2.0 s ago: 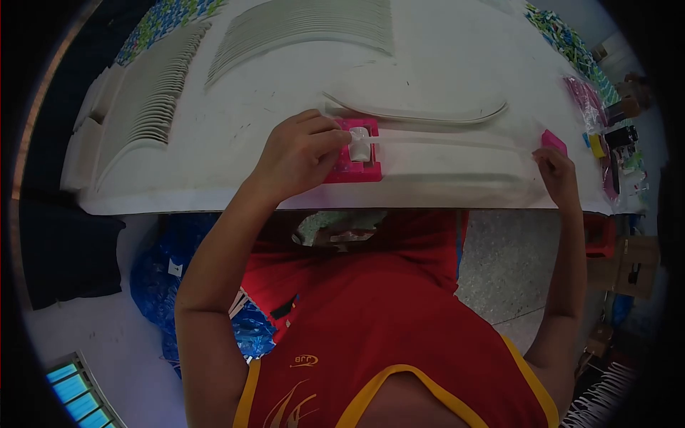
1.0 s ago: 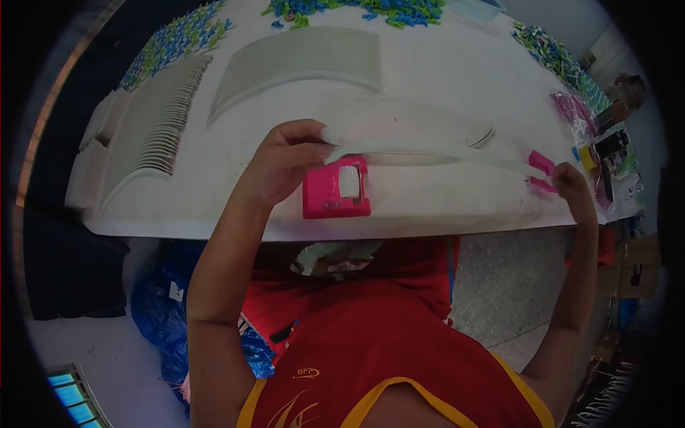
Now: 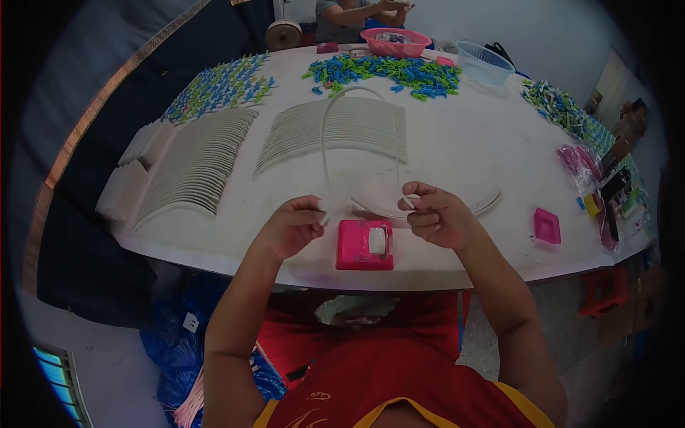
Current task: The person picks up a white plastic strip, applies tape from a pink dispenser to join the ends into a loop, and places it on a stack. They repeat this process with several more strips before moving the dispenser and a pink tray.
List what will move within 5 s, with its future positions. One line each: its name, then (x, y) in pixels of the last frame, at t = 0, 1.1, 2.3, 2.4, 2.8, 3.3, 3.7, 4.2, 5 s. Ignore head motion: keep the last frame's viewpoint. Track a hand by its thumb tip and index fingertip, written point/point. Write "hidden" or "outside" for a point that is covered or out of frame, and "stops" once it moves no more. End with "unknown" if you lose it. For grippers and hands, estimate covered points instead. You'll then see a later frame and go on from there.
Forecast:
white plastic strip: (359, 88) (338, 161) (329, 150) stops
left hand: (321, 220)/(324, 212) (262, 195)/(259, 191) (254, 182)/(245, 173) stops
right hand: (416, 201)/(409, 189) (418, 182)/(417, 179) (409, 169)/(412, 167) stops

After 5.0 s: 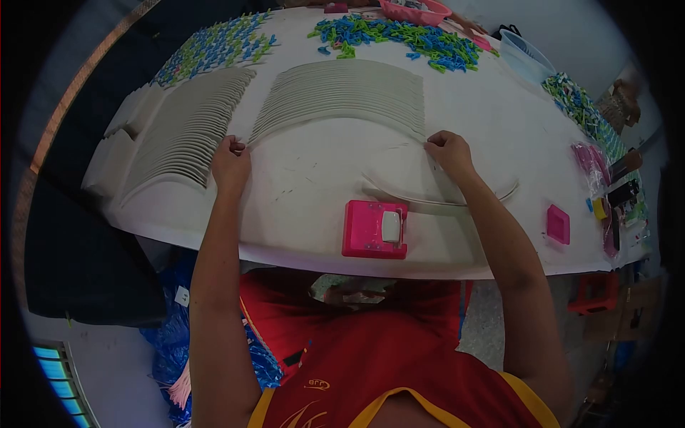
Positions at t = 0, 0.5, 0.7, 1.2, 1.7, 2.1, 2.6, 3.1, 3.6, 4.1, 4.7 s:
left hand: (245, 149)/(235, 139) (265, 150)/(261, 137) (356, 147)/(356, 136) (378, 141)/(378, 128) (377, 143)/(378, 124) (375, 143)/(374, 128) (338, 153)/(336, 147) (374, 142)/(375, 127) (375, 142)/(380, 126) (374, 142)/(379, 126) (365, 126)/(362, 125)
right hand: (427, 145)/(431, 144) (474, 190)/(480, 190) (479, 201)/(486, 204) (474, 204)/(482, 206) (475, 205)/(481, 206) (469, 210)/(475, 207) (467, 210)/(473, 209) (466, 210)/(473, 207) (466, 209)/(473, 207) (466, 210)/(473, 207) (475, 199)/(480, 196)

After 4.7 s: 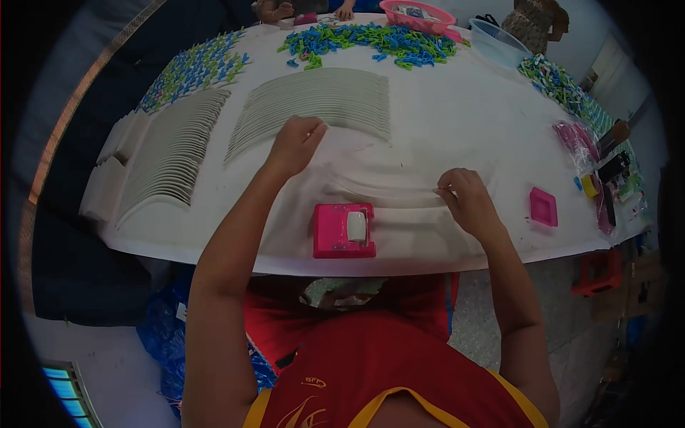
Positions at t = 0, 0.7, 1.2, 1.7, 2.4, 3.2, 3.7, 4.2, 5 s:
white plastic strip: (410, 192) (340, 208) (295, 225) (294, 226) (343, 222) (441, 219) (490, 212) (423, 66) (317, 108)
left hand: (325, 133)/(324, 132) (284, 222)/(278, 218) (323, 228)/(332, 216) (312, 230)/(323, 223) (328, 232)/(340, 224) (337, 230)/(347, 227) (373, 222)/(382, 222) (298, 177)/(301, 167) (229, 212)/(231, 209)
right hand: (441, 190)/(446, 186) (401, 197)/(401, 190) (367, 219)/(361, 216) (359, 223)/(354, 219) (430, 217)/(424, 214) (541, 219)/(539, 215) (566, 215)/(565, 210) (488, 201)/(488, 193) (435, 172)/(431, 165)

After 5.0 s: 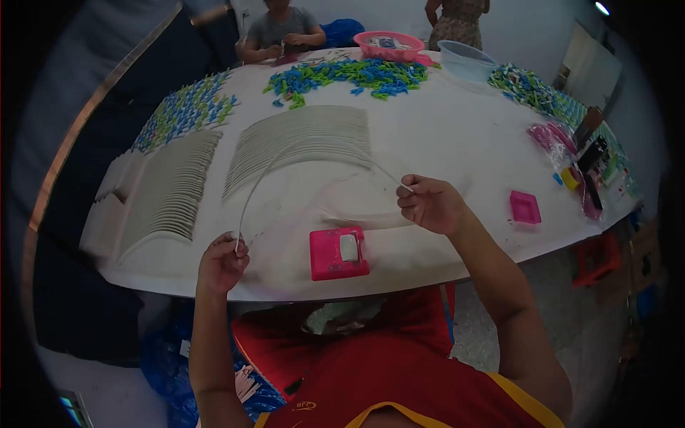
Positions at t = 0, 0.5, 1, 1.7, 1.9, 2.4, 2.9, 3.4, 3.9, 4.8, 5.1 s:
white plastic strip: (305, 144) (300, 173) (293, 167) stops
left hand: (232, 243)/(234, 240) (227, 239)/(227, 232) (220, 214)/(217, 209) (223, 211)/(218, 204) stops
right hand: (413, 190)/(408, 184) (392, 178)/(393, 174) (375, 175)/(380, 172) stops

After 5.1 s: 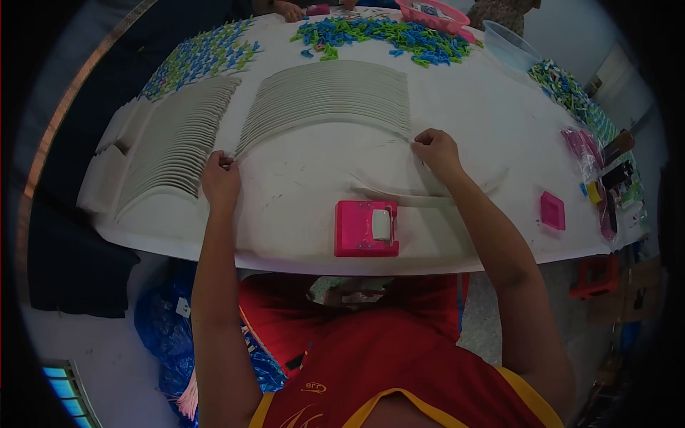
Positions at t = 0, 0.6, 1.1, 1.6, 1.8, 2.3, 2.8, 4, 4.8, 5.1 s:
white plastic strip: (429, 198) (429, 198) (429, 198) (429, 198) (429, 198) (429, 198) (432, 196) (314, 221) (299, 226) (306, 223)
right hand: (415, 146)/(417, 144) (412, 142)/(415, 140) (413, 144)/(415, 141) (414, 142)/(413, 141) (414, 142)/(413, 142) (417, 143)/(419, 145) (457, 198)/(461, 195) (406, 214)/(405, 209) (395, 221)/(386, 219) (404, 222)/(396, 219)

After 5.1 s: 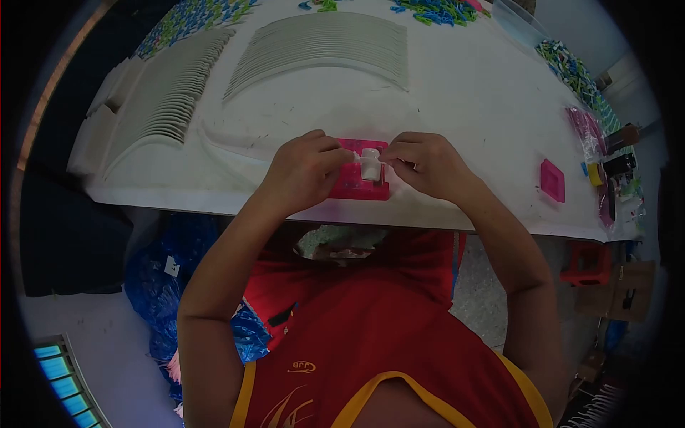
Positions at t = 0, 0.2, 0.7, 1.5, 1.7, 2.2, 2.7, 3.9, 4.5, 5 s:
white plastic strip: (291, 160) (306, 161) (435, 165) (474, 168) (494, 167) (438, 7) outside (320, 84) (313, 70) (310, 70)
left hand: (332, 168)/(348, 159) (335, 168)/(352, 159) (345, 168)/(360, 160) (371, 164)/(383, 159) (394, 163)/(402, 158) (324, 129)/(329, 119) (290, 143)/(295, 133) (220, 122)/(219, 114) (224, 114)/(217, 104) (219, 112)/(212, 105)
right hand: (396, 163)/(388, 158) (417, 164)/(408, 159) (535, 184)/(532, 180) (563, 190)/(562, 186) (577, 186)/(576, 183) (489, 157)/(489, 145) (416, 128)/(411, 118) (431, 106)/(427, 102) (410, 100)/(414, 97) (408, 96)/(412, 93)

